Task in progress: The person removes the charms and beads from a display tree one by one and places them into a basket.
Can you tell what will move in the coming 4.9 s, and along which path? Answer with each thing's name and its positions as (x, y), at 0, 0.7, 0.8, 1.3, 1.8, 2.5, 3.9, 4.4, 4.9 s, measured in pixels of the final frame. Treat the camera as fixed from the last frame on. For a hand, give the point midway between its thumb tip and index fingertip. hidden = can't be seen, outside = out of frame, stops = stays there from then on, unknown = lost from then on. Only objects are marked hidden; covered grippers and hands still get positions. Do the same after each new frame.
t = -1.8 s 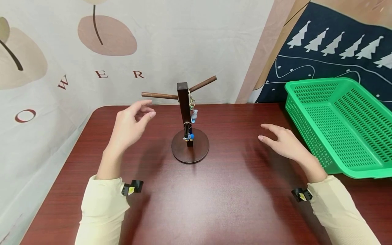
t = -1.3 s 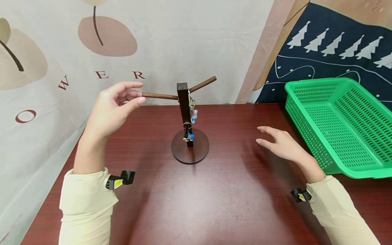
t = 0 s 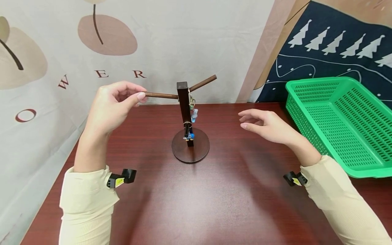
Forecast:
small blue figurine keychain: (191, 136) (191, 136) (191, 136) (191, 136) (191, 136) (190, 135) (199, 137) (200, 138) (201, 140)
right hand: (235, 120) (207, 129) (203, 132) (191, 134) (187, 137) (185, 137) (194, 141) (195, 142) (196, 144)

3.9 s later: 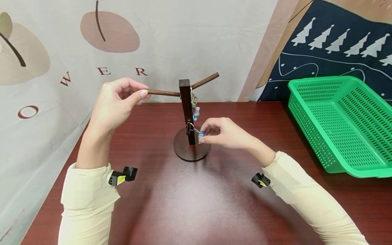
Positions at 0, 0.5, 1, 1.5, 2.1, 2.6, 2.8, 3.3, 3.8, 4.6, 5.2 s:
small blue figurine keychain: (201, 135) (202, 136) (203, 138) (203, 139) (206, 142) (213, 138) (217, 136) (230, 125) (243, 117) (266, 107) (280, 101)
right hand: (196, 139) (197, 140) (198, 142) (198, 144) (201, 145) (208, 141) (212, 138) (226, 127) (238, 118) (262, 107) (276, 100)

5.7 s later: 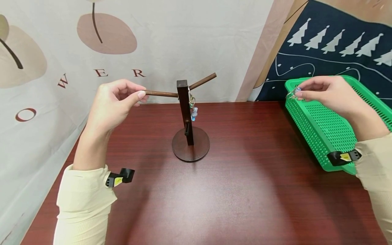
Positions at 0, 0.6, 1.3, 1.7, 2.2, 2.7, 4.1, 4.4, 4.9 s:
small blue figurine keychain: (296, 92) (324, 89) (341, 93) (347, 98) (347, 98) (342, 101) (325, 130) stops
right hand: (294, 92) (318, 90) (337, 89) (343, 95) (345, 96) (339, 97) (326, 91) (321, 92) (310, 91)

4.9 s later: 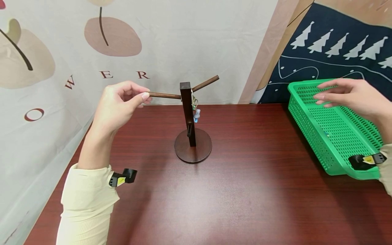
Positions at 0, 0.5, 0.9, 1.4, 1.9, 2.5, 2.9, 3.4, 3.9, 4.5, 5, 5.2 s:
right hand: (313, 93) (298, 93) (284, 95) (263, 101) (249, 104) (234, 110) (223, 114) (210, 117) (199, 119) (193, 118) (190, 121) (190, 121)

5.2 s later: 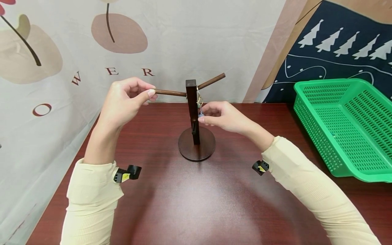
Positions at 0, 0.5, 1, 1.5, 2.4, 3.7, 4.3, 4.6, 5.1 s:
pale blue bear keychain with gold clasp: (201, 114) (201, 114) (202, 114) (206, 113) (212, 108) (227, 97) (233, 93) (235, 92) (239, 91)
right hand: (195, 119) (195, 117) (196, 117) (200, 114) (208, 110) (223, 97) (229, 93) (231, 92) (235, 91)

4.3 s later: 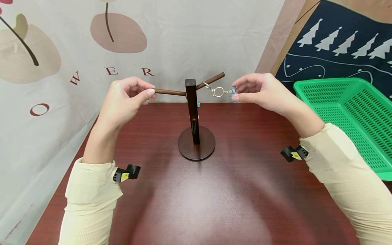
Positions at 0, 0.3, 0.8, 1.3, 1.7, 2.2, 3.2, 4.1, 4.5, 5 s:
pale blue bear keychain with gold clasp: (232, 93) (234, 92) (238, 90) (242, 89) (245, 87) (248, 86) (250, 85) (253, 90) (256, 91) (260, 94)
right hand: (228, 93) (230, 92) (234, 90) (238, 88) (241, 87) (245, 86) (247, 84) (250, 87) (252, 88) (257, 88)

